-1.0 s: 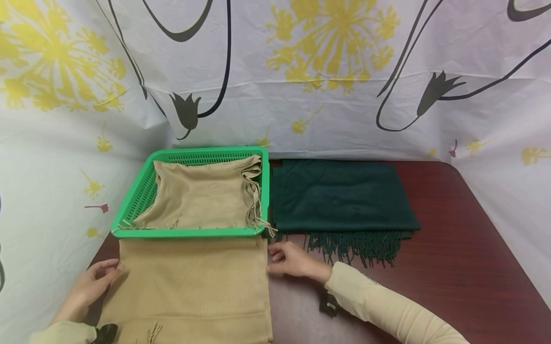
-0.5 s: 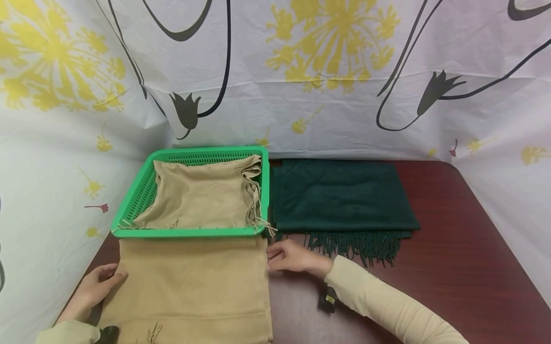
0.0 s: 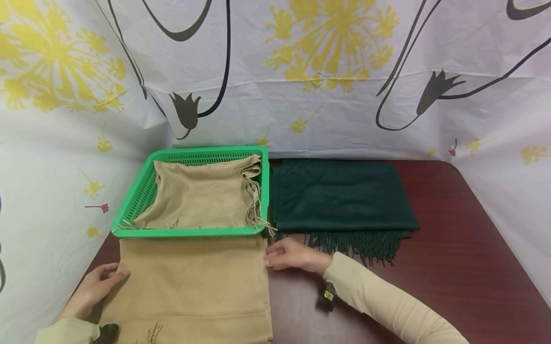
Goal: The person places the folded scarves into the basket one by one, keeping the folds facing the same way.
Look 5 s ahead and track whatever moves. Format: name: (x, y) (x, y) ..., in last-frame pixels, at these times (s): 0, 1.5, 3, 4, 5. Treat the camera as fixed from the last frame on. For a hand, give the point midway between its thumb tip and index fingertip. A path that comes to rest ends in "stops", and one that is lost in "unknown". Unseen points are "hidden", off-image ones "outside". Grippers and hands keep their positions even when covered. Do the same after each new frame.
folded tan scarf: (193, 291) (191, 292) (203, 292) (225, 289) (247, 291)
left hand: (125, 267) (132, 272) (149, 278) (168, 280) (191, 282)
right hand: (271, 260) (261, 276) (278, 281) (299, 278) (319, 282)

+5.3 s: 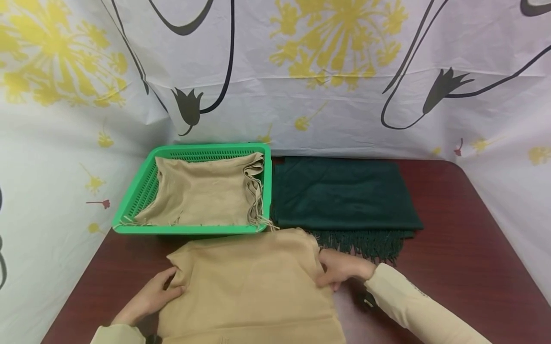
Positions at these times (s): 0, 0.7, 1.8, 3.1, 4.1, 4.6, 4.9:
folded tan scarf: (251, 290) (255, 291) (256, 291) (253, 290) (252, 285) (242, 284) (238, 282)
left hand: (192, 278) (193, 285) (200, 296) (188, 278) (176, 281) (155, 291) (148, 290)
right hand: (322, 281) (326, 282) (319, 276) (316, 255) (324, 253) stops

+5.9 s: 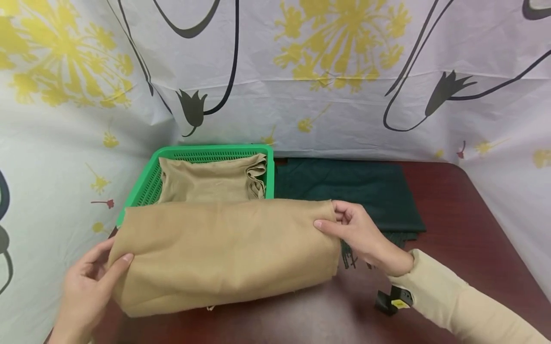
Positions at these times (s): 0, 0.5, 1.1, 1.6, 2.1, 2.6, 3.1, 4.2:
folded tan scarf: (226, 251) (219, 234) (208, 206) (203, 194) (202, 189) (205, 185) (206, 183) (212, 182)
left hand: (134, 247) (126, 225) (120, 194) (117, 178) (123, 165) (130, 154) (138, 146) (155, 152)
right hand: (320, 220) (311, 202) (299, 183) (288, 168) (281, 159) (276, 153) stops

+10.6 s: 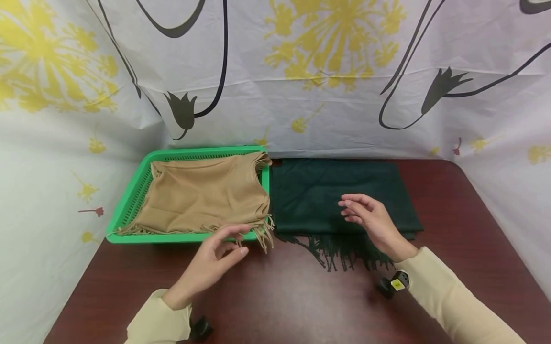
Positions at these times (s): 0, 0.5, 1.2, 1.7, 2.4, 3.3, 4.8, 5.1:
folded dark green scarf: (343, 200) (343, 200) (343, 200) (343, 200) (342, 200) (343, 200) (345, 210) (346, 215)
left hand: (253, 239) (293, 246) (300, 220) (292, 218) (283, 217) (290, 212) (293, 224) (293, 229)
right hand: (348, 200) (375, 209) (398, 217) (411, 215) (406, 217) (406, 221) (411, 237) (414, 244)

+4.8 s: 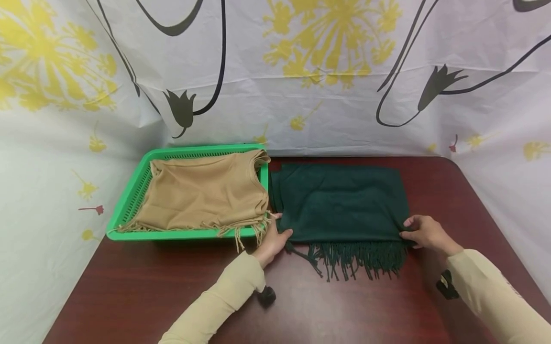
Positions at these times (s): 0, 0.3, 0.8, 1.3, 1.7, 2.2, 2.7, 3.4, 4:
folded dark green scarf: (343, 206) (344, 211) (347, 220) (349, 230) (350, 240) (350, 253) (347, 266) (336, 278) (323, 284)
left hand: (291, 221) (292, 225) (293, 237) (293, 250) (294, 262) (294, 280) (290, 299) (282, 318) (265, 326)
right hand: (408, 232) (411, 239) (415, 251) (418, 264) (420, 277) (425, 293) (425, 302) (418, 312) (403, 319)

